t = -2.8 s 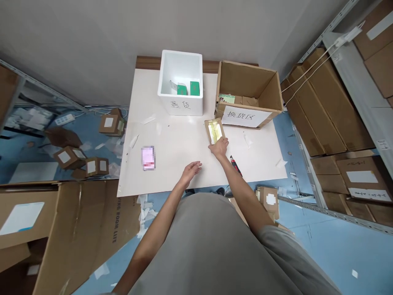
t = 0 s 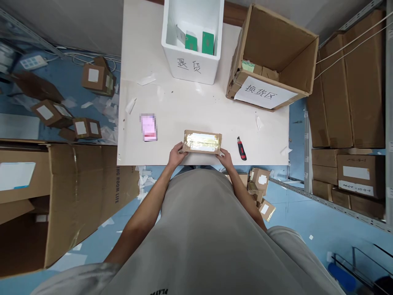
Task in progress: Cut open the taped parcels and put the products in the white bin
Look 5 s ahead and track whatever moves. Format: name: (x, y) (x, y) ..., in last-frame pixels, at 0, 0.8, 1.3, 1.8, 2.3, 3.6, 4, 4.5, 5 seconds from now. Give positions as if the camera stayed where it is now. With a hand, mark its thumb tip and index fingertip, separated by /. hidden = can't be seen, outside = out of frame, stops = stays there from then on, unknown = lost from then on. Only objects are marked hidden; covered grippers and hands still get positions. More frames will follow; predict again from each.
small parcel with yellow tape: (203, 143) (200, 143) (200, 142) (207, 140) (214, 143) (198, 141) (200, 151) (205, 141) (205, 143)
left hand: (187, 152)/(187, 142) (183, 154)/(185, 150) (184, 141)/(184, 143) (197, 146)/(196, 141) (217, 158)/(217, 146) (182, 146)/(179, 144) (183, 164)/(181, 161) (188, 143)/(188, 144) (190, 145)/(191, 140)
right hand: (216, 154)/(216, 147) (213, 157)/(212, 153) (213, 143)/(216, 149) (223, 143)/(223, 146) (231, 144)/(229, 150) (212, 144)/(212, 146) (215, 163)/(216, 164) (221, 145)/(221, 148) (239, 148)/(240, 142)

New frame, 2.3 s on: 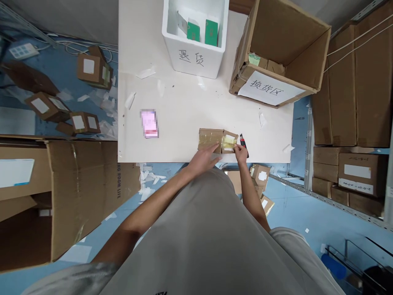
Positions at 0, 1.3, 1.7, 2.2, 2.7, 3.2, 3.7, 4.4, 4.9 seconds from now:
small parcel with yellow tape: (218, 141) (200, 139) (202, 149) (208, 139) stops
red and black utility knife: (244, 144) (244, 144) (244, 144) (244, 144) (243, 142) (231, 143) (204, 141) (205, 140) (216, 141)
left hand: (220, 157)/(220, 144) (184, 144)/(181, 141) (185, 162)/(183, 159) (191, 140)/(190, 141) (193, 142)/(193, 137) stops
right hand: (234, 142)/(232, 147) (215, 142)/(215, 144) (217, 160)/(219, 161) (223, 142)/(224, 146) (241, 145)/(242, 140) (229, 137)/(227, 137) (199, 143)/(200, 140) (201, 141)/(198, 139) (212, 142)/(211, 142)

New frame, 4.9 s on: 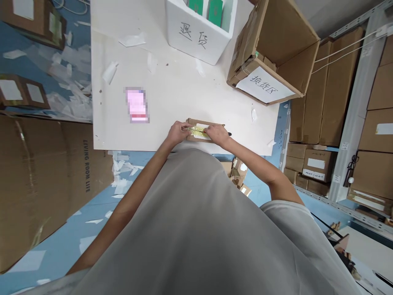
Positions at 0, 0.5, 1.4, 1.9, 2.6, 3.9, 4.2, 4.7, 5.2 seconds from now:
red and black utility knife: (215, 132) (235, 137) (233, 139) (223, 140) (221, 140) (197, 138) (195, 136) (200, 142) (205, 148)
left hand: (191, 133)/(192, 127) (190, 132)/(191, 126) (216, 138)/(217, 130) (217, 139)/(217, 131) (215, 138)/(217, 129) (196, 123)/(191, 124) (193, 124)/(192, 124) (192, 127)/(194, 128) (192, 127)/(193, 127)
right hand: (210, 133)/(208, 133) (230, 137)/(227, 140) (231, 139)/(226, 136) (221, 140)/(220, 139) (220, 143)/(218, 143) (197, 139)/(197, 137) (198, 140)/(195, 140) unknown

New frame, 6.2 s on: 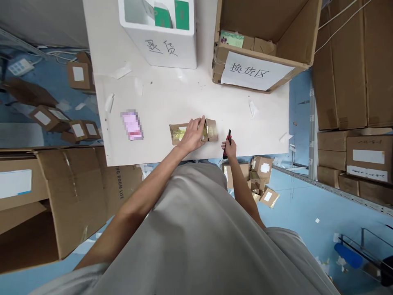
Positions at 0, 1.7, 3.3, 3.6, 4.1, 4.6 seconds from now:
small parcel with yellow tape: (193, 132) (178, 134) (190, 138) (188, 138) (191, 138) (192, 137)
red and black utility knife: (228, 143) (198, 135) (213, 141) (207, 135) (184, 139) (188, 137)
left hand: (204, 141)/(204, 116) (192, 137)/(196, 128) (174, 141)/(174, 137) (175, 142)/(175, 137) stops
right hand: (227, 139)/(225, 141) (194, 141)/(198, 132) (207, 138)/(207, 136) (206, 137)/(204, 134) (178, 142)/(184, 140) (182, 139)/(185, 140)

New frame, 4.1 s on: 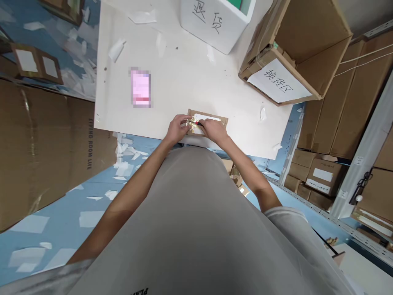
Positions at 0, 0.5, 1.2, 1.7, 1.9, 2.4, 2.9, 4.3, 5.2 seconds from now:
small parcel with yellow tape: (207, 125) (207, 124) (210, 127) (199, 126) (201, 125) (197, 126) (196, 125) (199, 127) (205, 123)
red and black utility knife: (203, 124) (208, 123) (247, 137) (240, 133) (224, 138) (225, 139) (220, 137) (227, 149) (228, 129)
left hand: (191, 125)/(191, 118) (190, 126)/(193, 118) (193, 126)/(195, 120) (183, 123)/(181, 117) (183, 123)/(181, 118) (211, 134)/(217, 126) (214, 134)/(217, 125) (201, 125)/(186, 107) (196, 119)/(194, 119)
right hand: (198, 125)/(201, 125) (203, 123)/(202, 126) (238, 136)/(236, 138) (236, 128)/(232, 131) (222, 129)/(220, 134) (223, 133)/(219, 133) (219, 137)/(217, 132) (225, 143)/(223, 144) (225, 129)/(222, 128)

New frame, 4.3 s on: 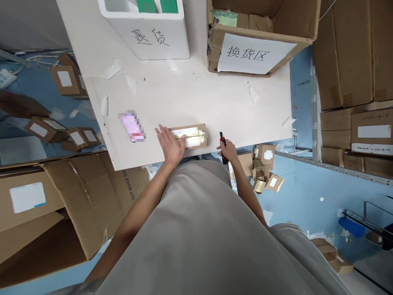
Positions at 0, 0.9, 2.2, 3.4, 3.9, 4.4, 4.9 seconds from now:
small parcel with yellow tape: (187, 138) (190, 132) (203, 130) (186, 132) (184, 129) (186, 129) (185, 126)
red and black utility knife: (223, 147) (210, 129) hidden (228, 130) stops
left hand: (186, 135)/(168, 125) (180, 132)/(182, 132) (180, 125)/(185, 134) (166, 135)/(168, 138) (173, 135)/(171, 140) (177, 148)/(168, 130) (184, 145)/(192, 136)
right hand: (221, 142)/(219, 144) (209, 131)/(207, 130) (217, 129)/(216, 122) (203, 131)/(204, 129) (201, 129)/(202, 125) (202, 112)/(202, 112) (190, 122)/(189, 123)

